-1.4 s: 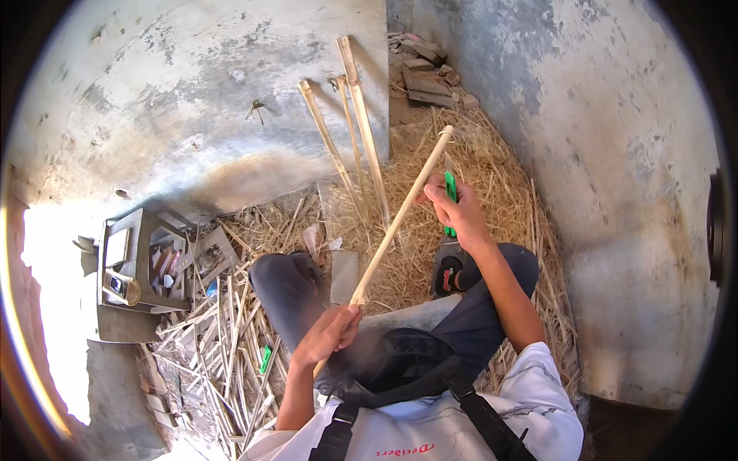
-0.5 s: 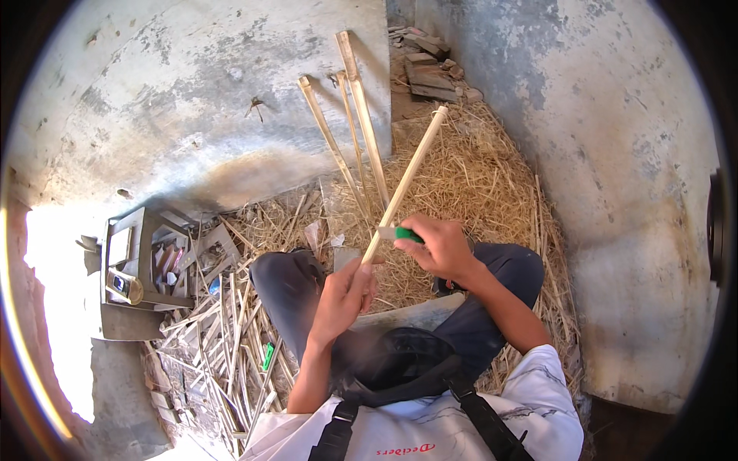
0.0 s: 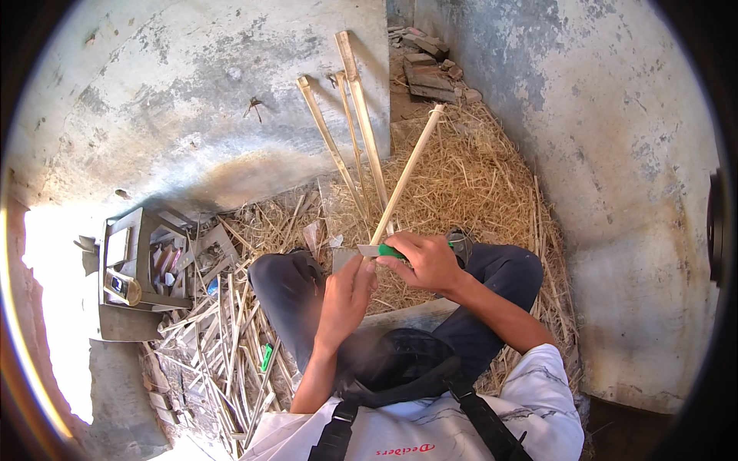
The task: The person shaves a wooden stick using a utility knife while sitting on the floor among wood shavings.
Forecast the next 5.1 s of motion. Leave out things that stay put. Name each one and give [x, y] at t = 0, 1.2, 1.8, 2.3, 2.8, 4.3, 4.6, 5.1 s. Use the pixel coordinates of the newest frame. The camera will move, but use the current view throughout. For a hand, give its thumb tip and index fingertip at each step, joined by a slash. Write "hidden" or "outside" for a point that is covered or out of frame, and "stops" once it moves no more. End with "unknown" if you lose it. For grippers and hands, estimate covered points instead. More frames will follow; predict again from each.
long pale bamboo stick: [392, 204] [390, 245] [385, 206] [388, 207] [383, 234] [380, 213] stops
green utility knife: [390, 251] [463, 181] [388, 248] [388, 253] [438, 193] [411, 227] [394, 245] [391, 250]
left hand: [370, 267]/[371, 270] [355, 305]/[363, 301] [361, 274]/[362, 265] [371, 268]/[373, 264] [359, 294]/[362, 291] [365, 266]/[375, 263] [373, 265]/[382, 260] [370, 263]/[370, 261]
right hand: [379, 263]/[388, 247] [445, 178]/[446, 180] [378, 260]/[387, 246] [378, 264]/[386, 251] [423, 198]/[428, 190] [401, 235]/[406, 223] [383, 256]/[392, 243] [380, 261]/[388, 247]

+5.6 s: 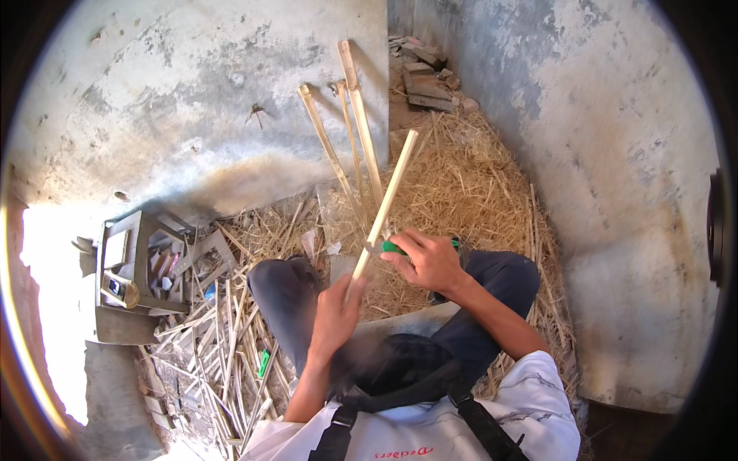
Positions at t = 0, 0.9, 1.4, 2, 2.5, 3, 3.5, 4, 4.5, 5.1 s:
long pale bamboo stick: [379, 219] [395, 252] [383, 230] [374, 237] [375, 236] [377, 231] [372, 257] [373, 259] [383, 281] [374, 235]
green utility knife: [394, 247] [447, 204] [399, 249] [388, 261] [388, 259] [395, 247] [429, 206] [418, 217] [482, 179] [392, 253]
left hand: [362, 280]/[365, 280] [378, 287]/[377, 280] [370, 269]/[373, 273] [374, 264]/[369, 257] [371, 261]/[370, 265] [370, 269]/[367, 275] [362, 294]/[363, 301] [358, 301]/[359, 309] [353, 322]/[351, 332] [364, 280]/[363, 282]
right hand: [385, 255]/[393, 242] [418, 207]/[414, 204] [389, 255]/[397, 243] [378, 272]/[386, 257] [380, 267]/[387, 255] [384, 257]/[393, 245] [413, 215]/[422, 208] [409, 220]/[416, 211] [465, 172]/[465, 178] [381, 264]/[392, 253]

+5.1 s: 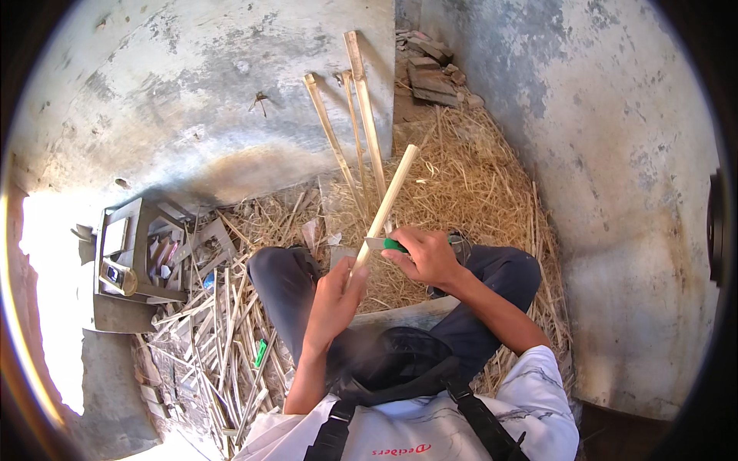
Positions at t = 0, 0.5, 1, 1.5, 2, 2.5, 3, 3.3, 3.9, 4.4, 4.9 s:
long pale bamboo stick: [377, 226] [380, 224] [377, 248] [380, 251] [392, 247] [389, 238] [390, 223] [384, 224] [381, 225] [368, 250] [358, 264]
green utility knife: [394, 244] [392, 246] [441, 193] [438, 201] [453, 200] [460, 190] [406, 237] [400, 241] [401, 235] [415, 216] [469, 176]
left hand: [365, 270]/[364, 273] [367, 264]/[365, 264] [360, 291]/[360, 294] [357, 291]/[362, 300] [380, 276]/[379, 274] [376, 270]/[379, 265] [375, 259]/[373, 254] [372, 256]/[371, 251] [365, 265]/[365, 260] [358, 279]/[359, 275] [344, 294]/[351, 292]
right hand: [383, 255]/[394, 244] [384, 253]/[396, 243] [432, 189]/[439, 189] [420, 200]/[421, 185] [435, 198]/[428, 205] [440, 194]/[454, 170] [394, 247]/[403, 233] [388, 251]/[398, 237] [390, 244]/[401, 231] [403, 222]/[414, 213] [457, 172]/[455, 180]

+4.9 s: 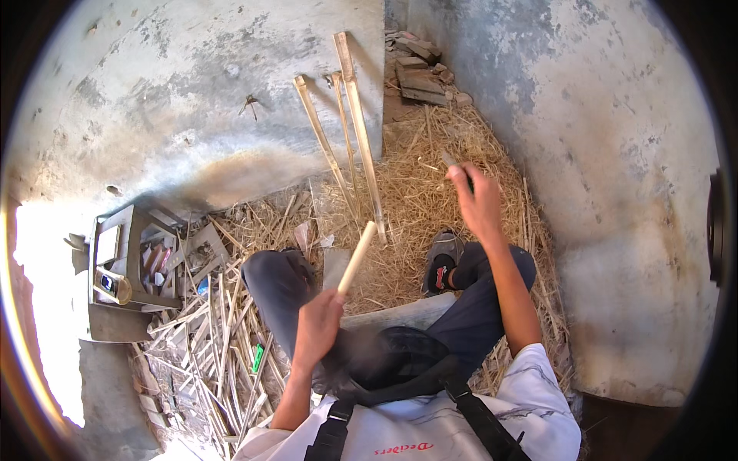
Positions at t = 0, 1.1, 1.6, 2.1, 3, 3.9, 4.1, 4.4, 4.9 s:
long pale bamboo stick: [355, 264] [378, 226] [371, 245] [284, 290] [345, 97] [386, 102] [439, 128] [470, 157] [438, 157]
green utility knife: [464, 174] [390, 244] [418, 212] [436, 203] [441, 215] [459, 207] [457, 197] [460, 199] [437, 208]
left hand: [342, 294]/[348, 292] [369, 260]/[366, 255] [361, 274]/[361, 273] [341, 268]/[339, 261] [362, 183]/[356, 174] [374, 225]/[374, 221] [381, 245]/[381, 238] [388, 255]/[383, 237] [392, 240]/[391, 232]
right hand: [452, 170]/[450, 178] [379, 254]/[387, 241] [407, 215]/[415, 206] [413, 208]/[411, 200] [417, 219]/[408, 216] [430, 204]/[429, 189] [432, 191]/[430, 168] [428, 196]/[429, 181] [420, 216]/[423, 206]

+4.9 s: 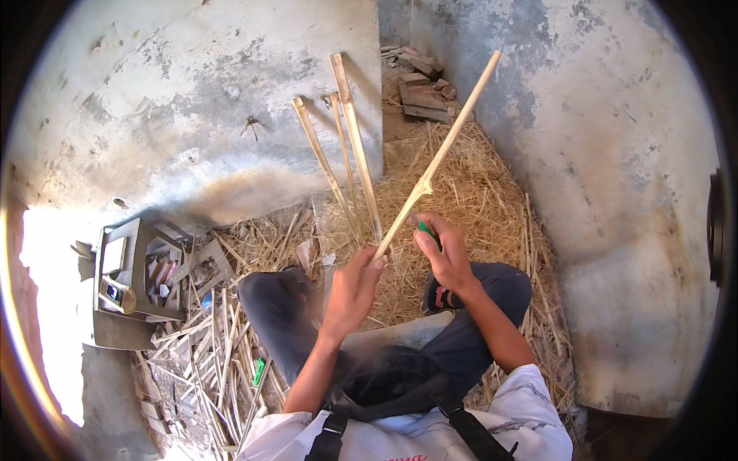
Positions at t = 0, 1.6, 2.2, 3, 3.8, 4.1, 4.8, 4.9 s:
long pale bamboo stick: [427, 179] [408, 199] [405, 201] [413, 203] [364, 199] [387, 200] [401, 204] [401, 205]
green utility knife: [427, 230] [409, 237] [416, 234] [437, 228] [443, 226] [409, 243] stops
left hand: [381, 262]/[382, 254] [369, 278]/[372, 270] [363, 285]/[369, 277] [372, 286]/[363, 271] [345, 277]/[357, 269] [357, 283]/[365, 270] [368, 289]/[374, 273] [368, 288]/[376, 274]
right hand: [409, 238]/[413, 229] [396, 244]/[408, 232] [403, 236]/[414, 228] [407, 230]/[406, 235] [415, 227]/[414, 226] [394, 251]/[402, 235] stops

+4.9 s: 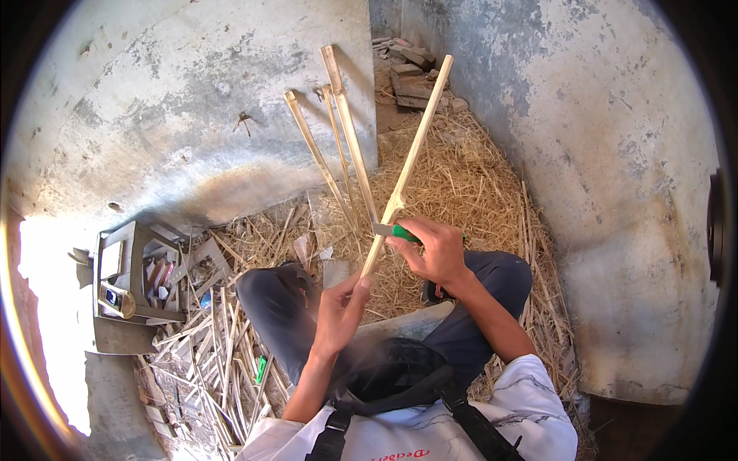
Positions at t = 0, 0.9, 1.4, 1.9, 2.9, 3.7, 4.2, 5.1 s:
long pale bamboo stick: [397, 196] [394, 204] [395, 203] [394, 202] [398, 198] [395, 197] [405, 204] [404, 210]
green utility knife: [404, 233] [404, 234] [404, 232] [405, 230] [414, 227] [421, 231] [415, 233] [465, 210]
left hand: [367, 281]/[375, 267] [364, 286]/[376, 275] [366, 288]/[376, 278] [365, 287]/[373, 276] [363, 284]/[355, 266] [364, 280]/[354, 263] [367, 282]/[358, 266] [360, 284]/[370, 277]
right hand: [389, 241]/[398, 226] [388, 242]/[398, 227] [390, 240]/[400, 225] [391, 237]/[401, 223] [397, 232]/[405, 218] [399, 235]/[407, 216] [404, 235]/[409, 229] [452, 204]/[445, 223]

